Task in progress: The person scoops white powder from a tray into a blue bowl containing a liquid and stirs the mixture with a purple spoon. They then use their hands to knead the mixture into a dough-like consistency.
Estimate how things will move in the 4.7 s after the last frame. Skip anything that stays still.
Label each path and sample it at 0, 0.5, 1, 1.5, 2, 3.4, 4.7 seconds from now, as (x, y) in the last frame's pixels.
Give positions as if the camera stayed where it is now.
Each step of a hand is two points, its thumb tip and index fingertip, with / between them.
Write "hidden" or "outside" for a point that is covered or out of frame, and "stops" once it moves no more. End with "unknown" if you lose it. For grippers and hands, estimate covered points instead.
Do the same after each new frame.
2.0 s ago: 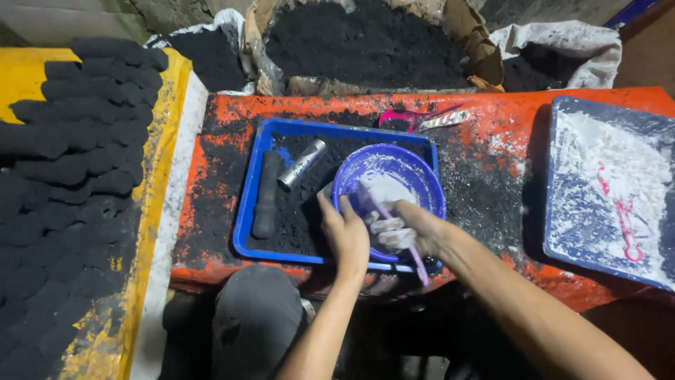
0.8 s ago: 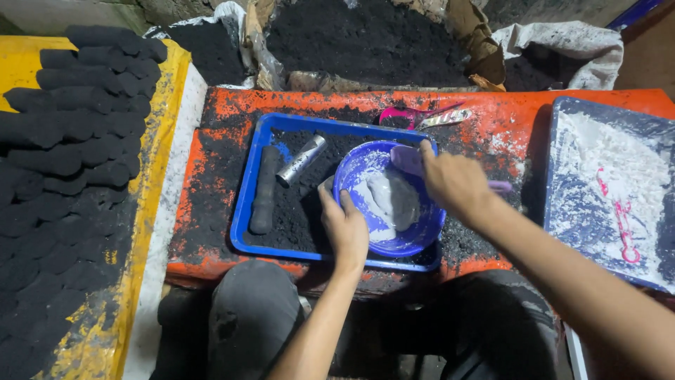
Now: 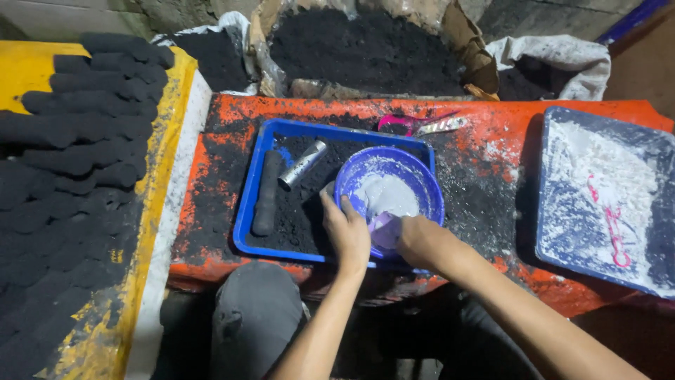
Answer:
purple plastic spoon: (401, 236) (413, 198) (403, 236) (415, 197) (438, 224) (423, 254) (421, 219)
left hand: (342, 199)/(334, 189) (341, 196)/(332, 185) (343, 199)/(334, 187) (341, 196)/(333, 185) (342, 197)/(334, 185) (344, 192)/(342, 176) (342, 194)/(338, 180)
right hand: (397, 240)/(406, 242) (414, 197)/(417, 194) (387, 238)/(396, 234) (408, 192)/(409, 190) (413, 228)/(414, 226) (392, 234)/(391, 240) (422, 230)/(422, 228)

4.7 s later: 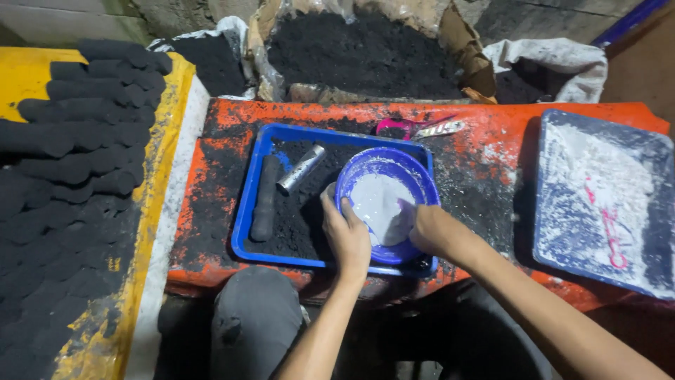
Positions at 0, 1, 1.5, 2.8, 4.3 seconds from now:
round blue plastic bowl: (387, 204) (385, 203) (390, 208) (392, 212) (405, 197)
purple plastic spoon: (420, 224) (411, 200) (406, 223) (428, 222) (479, 169)
left hand: (341, 200)/(337, 185) (341, 197)/(336, 184) (346, 194)/(340, 181) (350, 196)/(347, 177) (356, 197)/(348, 176)
right hand: (421, 235)/(421, 233) (405, 206)/(409, 203) (392, 241)/(394, 227) (425, 233)/(432, 243) (448, 170)/(444, 158)

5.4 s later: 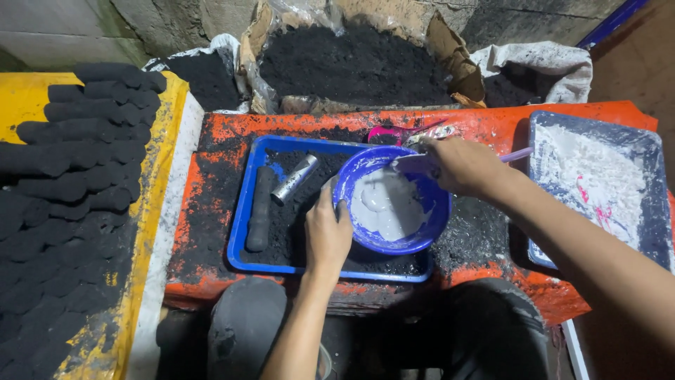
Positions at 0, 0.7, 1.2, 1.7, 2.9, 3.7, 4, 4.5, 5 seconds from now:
purple plastic spoon: (448, 161) (411, 172) (453, 162) stops
right hand: (442, 178)/(428, 149) (421, 176)/(423, 161) (470, 169)/(469, 160) (562, 196)/(582, 173) (545, 251)/(532, 234) (529, 240)/(533, 256) (544, 221)/(552, 255) (466, 155)/(469, 168) (370, 227)/(375, 176)

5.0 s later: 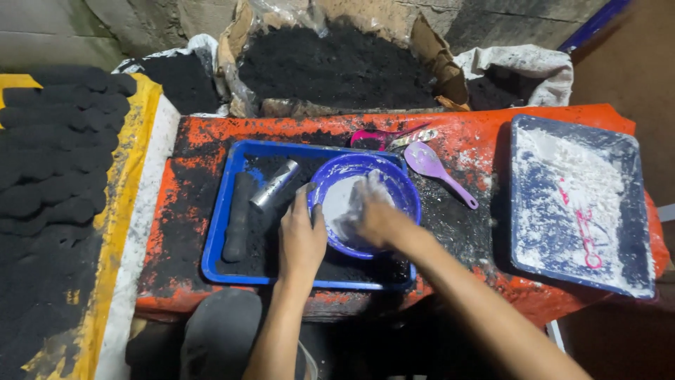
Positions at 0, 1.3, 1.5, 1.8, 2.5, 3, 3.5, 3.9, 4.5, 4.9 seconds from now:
left hand: (317, 206)/(311, 186) (385, 238)/(371, 210) (385, 233)/(370, 199) (371, 238)/(373, 219) (382, 237)/(363, 209) (390, 221)/(368, 212) (328, 181)/(341, 198) (356, 181)/(358, 193) (370, 231)/(351, 197) (367, 237)/(346, 210)
right hand: (351, 236)/(356, 182) (390, 201)/(383, 182) (392, 198)/(385, 181) (389, 200)/(382, 184) (392, 195)/(389, 173) (389, 181)/(385, 170) (393, 178)/(390, 163) (392, 180)/(385, 168) (395, 173)/(387, 163) (391, 179)/(383, 170)

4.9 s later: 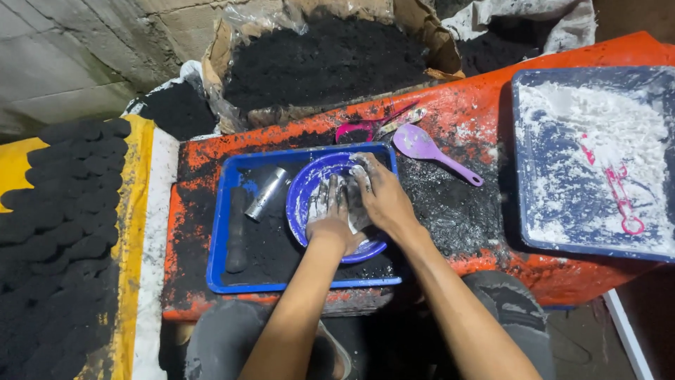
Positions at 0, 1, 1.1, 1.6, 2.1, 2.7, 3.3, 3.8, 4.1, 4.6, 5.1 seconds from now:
left hand: (364, 231)/(343, 206) (331, 166)/(336, 180) (330, 168)/(334, 185) (336, 178)/(346, 183) (364, 234)/(349, 210) (324, 217)/(314, 195) (291, 209)/(282, 186) (301, 217)/(297, 192) (299, 214)/(294, 188) stops
right hand: (362, 174)/(358, 165) (382, 155)/(374, 150) (380, 159)/(374, 153) (383, 159)/(376, 154) (364, 162)/(357, 159) (354, 250)/(350, 222) (344, 257)/(326, 217) (318, 222)/(333, 195) (329, 239)/(334, 196) (345, 216)/(351, 177) (350, 204)/(358, 170)

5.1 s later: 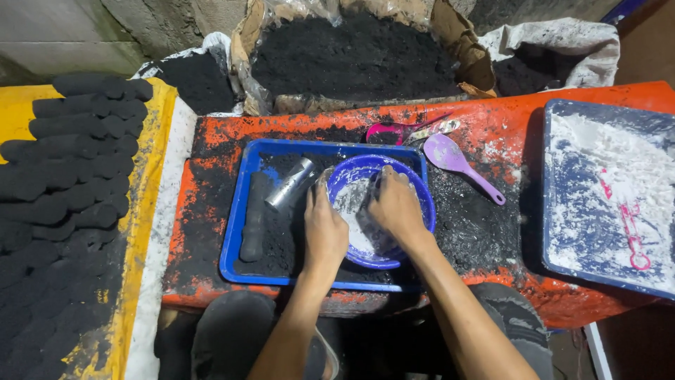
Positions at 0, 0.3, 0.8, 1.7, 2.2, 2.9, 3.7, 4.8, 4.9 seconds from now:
right hand: (376, 205)/(387, 171) (374, 204)/(387, 168) (378, 219)/(387, 178) (397, 239)/(382, 196) (388, 220)/(382, 203) (383, 203)/(373, 184) (383, 200)/(376, 189) (412, 236)/(409, 220) (411, 239)/(403, 206)

